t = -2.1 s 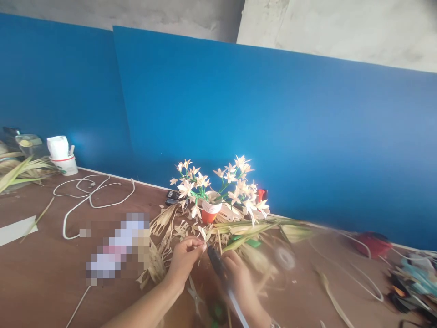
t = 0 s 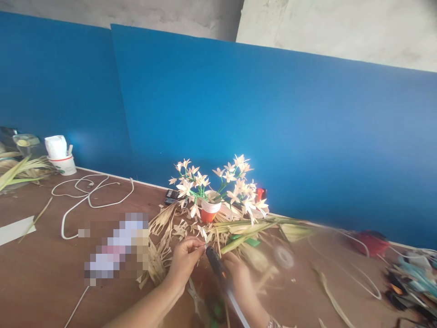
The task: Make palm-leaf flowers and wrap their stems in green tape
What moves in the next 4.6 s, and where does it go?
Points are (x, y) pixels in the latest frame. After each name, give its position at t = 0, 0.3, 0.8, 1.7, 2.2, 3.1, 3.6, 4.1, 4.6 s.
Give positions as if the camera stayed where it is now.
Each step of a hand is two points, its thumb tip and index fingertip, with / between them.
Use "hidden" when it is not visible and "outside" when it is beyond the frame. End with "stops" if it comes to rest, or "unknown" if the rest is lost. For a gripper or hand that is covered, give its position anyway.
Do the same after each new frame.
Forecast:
black hot glue gun: (216, 265) (221, 262) (227, 252) (217, 266) stops
small cream palm-leaf flower: (203, 236) (203, 234) (229, 279) (203, 235) stops
left hand: (207, 245)/(206, 250) (208, 242)/(204, 247) (227, 289)/(222, 287) (203, 244)/(204, 249) stops
right hand: (219, 272)/(220, 282) (224, 268)/(220, 269) (237, 270)/(232, 257) (220, 275)/(219, 277) (219, 274)/(219, 279) (220, 277)/(219, 281) stops

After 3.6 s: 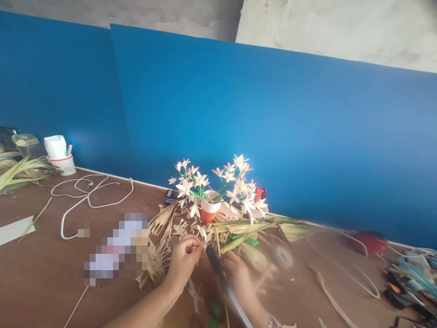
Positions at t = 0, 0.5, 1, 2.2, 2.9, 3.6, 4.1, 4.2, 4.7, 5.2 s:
black hot glue gun: (216, 264) (216, 264) (216, 265) (228, 284) (289, 269) stops
small cream palm-leaf flower: (203, 234) (203, 234) (203, 235) (201, 232) (196, 228) (192, 224) (199, 230) stops
left hand: (204, 245)/(205, 250) (204, 244)/(205, 249) (203, 245)/(205, 251) (202, 247)/(204, 252) (195, 232)/(194, 236) (191, 230)/(191, 234) (198, 237)/(198, 241) (198, 238)/(198, 242) stops
right hand: (219, 277)/(218, 280) (221, 278)/(218, 279) (221, 279)/(218, 279) (230, 281)/(233, 286) (291, 276)/(283, 265) (200, 247)/(196, 249) (211, 246)/(207, 249) (209, 243)/(206, 247) (209, 236)/(208, 240) (207, 236)/(206, 240)

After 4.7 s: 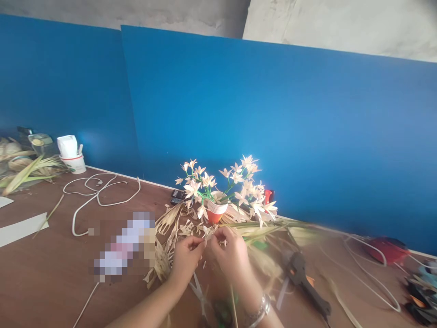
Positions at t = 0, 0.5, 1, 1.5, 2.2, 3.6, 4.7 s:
right hand: (216, 238)/(215, 242) (215, 238)/(214, 242) (215, 239)/(215, 243) (214, 238)/(212, 241) (212, 231)/(213, 251) (213, 242)/(213, 253) unknown

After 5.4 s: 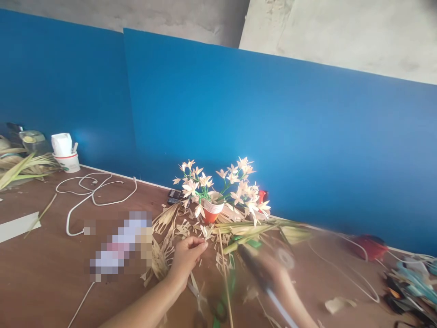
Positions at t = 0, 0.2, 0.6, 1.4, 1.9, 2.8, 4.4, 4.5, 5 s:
black hot glue gun: (254, 265) (221, 264) (218, 257) (219, 258) (218, 258) (219, 259) (223, 260) (224, 259) (234, 253)
small cream palm-leaf flower: (206, 233) (206, 233) (205, 233) (205, 233) (206, 233) (206, 233) (206, 234) (207, 234) (211, 240)
right hand: (253, 272)/(252, 273) (226, 269)/(225, 274) (224, 266)/(224, 270) (227, 266)/(226, 272) (226, 267)/(226, 273) (227, 268)/(227, 274) (223, 267)/(226, 275) (223, 267)/(225, 274) (228, 257)/(229, 263)

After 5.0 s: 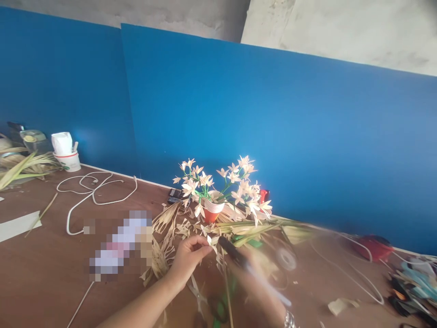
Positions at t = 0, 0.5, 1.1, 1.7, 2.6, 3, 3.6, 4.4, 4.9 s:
black hot glue gun: (234, 254) (276, 260) (285, 266) (295, 274) stops
small cream palm-leaf flower: (212, 241) (205, 232) (196, 224) (192, 221) (202, 230) stops
left hand: (213, 247)/(210, 249) (208, 242)/(205, 244) (199, 230)/(195, 230) (194, 228)/(193, 230) (201, 233)/(199, 236) (201, 233)/(200, 237) (204, 236)/(202, 239) stops
right hand: (229, 258)/(230, 263) (286, 282)/(278, 272) (269, 261)/(263, 257) (206, 240)/(204, 242) (209, 239)/(207, 234) (207, 232)/(206, 236) (208, 232)/(205, 234) (208, 232)/(205, 234) (208, 232)/(205, 230)

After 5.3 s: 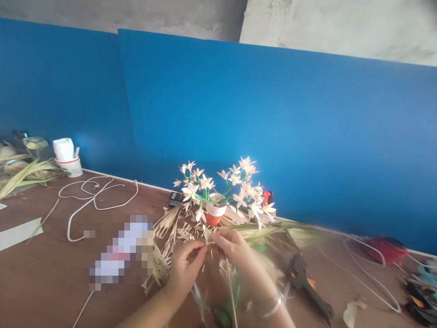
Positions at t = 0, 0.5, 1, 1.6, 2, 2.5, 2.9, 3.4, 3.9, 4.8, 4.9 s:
small cream palm-leaf flower: (208, 237) (208, 240) (209, 244) (209, 247) (210, 248) (211, 253) (210, 254) (208, 243) stops
left hand: (206, 248)/(207, 248) (208, 249)/(208, 245) (208, 250)/(209, 248) (210, 250)/(214, 252) (209, 251)/(211, 253) (209, 253)/(213, 256) (212, 256)/(214, 265) (209, 247)/(209, 253) (210, 248)/(211, 254) (214, 247)/(213, 251) (214, 248)/(212, 251)
right hand: (213, 231)/(212, 247) (213, 242)/(209, 248) (215, 245)/(208, 239) (218, 246)/(208, 236) (218, 247)/(208, 235) (220, 253)/(205, 244) (215, 252)/(209, 255) (214, 240)/(220, 255) (220, 247)/(216, 252) (217, 245)/(212, 246) (216, 245)/(211, 244)

